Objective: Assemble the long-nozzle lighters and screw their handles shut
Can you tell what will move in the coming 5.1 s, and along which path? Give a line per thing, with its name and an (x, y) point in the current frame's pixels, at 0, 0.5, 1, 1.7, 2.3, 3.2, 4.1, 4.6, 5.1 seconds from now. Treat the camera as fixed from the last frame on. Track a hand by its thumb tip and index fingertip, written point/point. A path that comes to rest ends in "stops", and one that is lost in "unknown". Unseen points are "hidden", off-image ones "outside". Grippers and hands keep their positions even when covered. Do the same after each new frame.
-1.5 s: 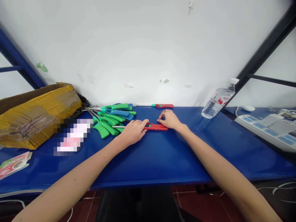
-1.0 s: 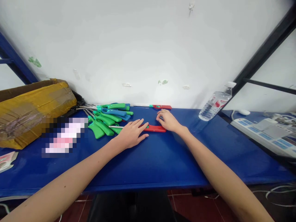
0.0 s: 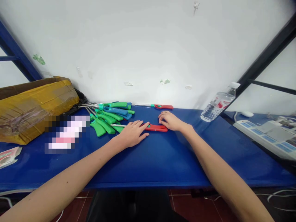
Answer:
left hand: (148, 134)/(149, 123) (148, 134)/(149, 124) (148, 134)/(149, 124) (147, 134)/(149, 124) (145, 130)/(148, 123) (138, 127)/(139, 119) (141, 129)/(146, 126) (145, 130)/(146, 127) (145, 130)/(145, 126)
right hand: (161, 122)/(160, 125) (162, 121)/(161, 124) (161, 112)/(162, 113) (165, 111)/(167, 110) (166, 113)/(165, 111) (164, 122)/(162, 124) (163, 124)/(161, 126) (164, 123)/(162, 125) (165, 122)/(164, 123)

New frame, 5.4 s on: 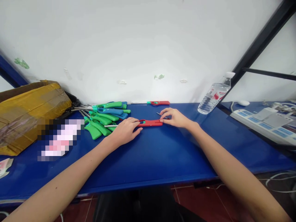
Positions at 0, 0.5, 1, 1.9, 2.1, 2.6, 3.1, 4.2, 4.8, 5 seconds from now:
small purple-handled screwdriver: (165, 117) (166, 118) (167, 108) stops
left hand: (142, 128)/(141, 124) (140, 127)/(141, 125) (143, 131)/(147, 123) stops
right hand: (161, 121)/(160, 121) (169, 122)/(171, 122) (169, 101)/(168, 103) (168, 102)/(164, 101) (168, 101)/(164, 101) (168, 101)/(164, 100) (167, 102)/(163, 101) (170, 99)/(168, 100) stops

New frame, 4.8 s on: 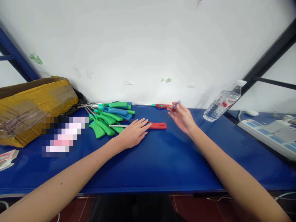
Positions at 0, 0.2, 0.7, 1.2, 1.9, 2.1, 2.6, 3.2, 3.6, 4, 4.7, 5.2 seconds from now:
right hand: (176, 104)/(173, 104) (176, 104)/(174, 104) (175, 105)/(172, 104) (177, 101)/(171, 109) (176, 96)/(171, 103) (172, 98)/(169, 101) (171, 100)/(172, 104) (170, 99)/(171, 103) (174, 95)/(169, 103) (169, 101)/(169, 104) (172, 97)/(170, 104) (172, 96)/(168, 103)

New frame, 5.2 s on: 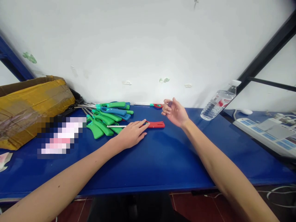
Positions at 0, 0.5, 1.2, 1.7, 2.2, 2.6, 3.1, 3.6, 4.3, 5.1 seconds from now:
right hand: (170, 96)/(166, 103) (167, 103)/(166, 107) (169, 101)/(169, 104) (172, 95)/(168, 102) (169, 101)/(169, 103) (173, 95)/(169, 103) (164, 103)/(166, 107) (166, 102)/(164, 108) (170, 100)/(166, 105) (173, 97)/(171, 107)

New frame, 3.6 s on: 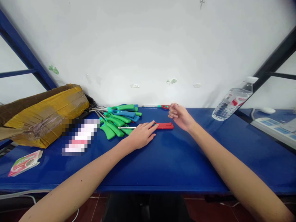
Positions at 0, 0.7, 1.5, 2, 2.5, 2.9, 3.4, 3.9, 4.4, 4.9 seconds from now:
right hand: (175, 103)/(173, 108) (179, 101)/(175, 106) (182, 98)/(181, 108) (180, 100)/(176, 104) (181, 99)/(178, 104) (182, 97)/(178, 105) (175, 102)/(173, 109) (179, 99)/(179, 105) (177, 103)/(174, 105) (177, 103)/(176, 106)

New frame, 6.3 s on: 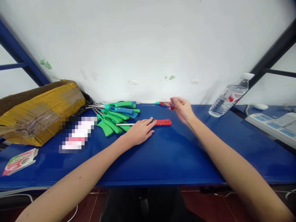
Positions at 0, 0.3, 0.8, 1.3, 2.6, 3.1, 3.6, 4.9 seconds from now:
red long-nozzle lighter: (155, 123) (156, 123) (156, 124) (156, 124) (158, 124) (150, 115) (147, 113) (148, 121)
small purple-handled screwdriver: (172, 109) (173, 108) (175, 108) (178, 102) (164, 113) stops
left hand: (153, 131)/(156, 122) (153, 131)/(157, 123) (153, 131)/(157, 124) (153, 131)/(157, 123) (153, 127)/(155, 121) (142, 115)/(148, 111) (147, 116)/(149, 111) (144, 114)/(153, 116)
right hand: (173, 99)/(171, 100) (172, 99)/(170, 98) (178, 98)/(173, 101) (185, 93)/(181, 93) (169, 116)/(169, 115) (171, 107)/(161, 111) (155, 126)/(149, 116) (150, 120)/(153, 127)

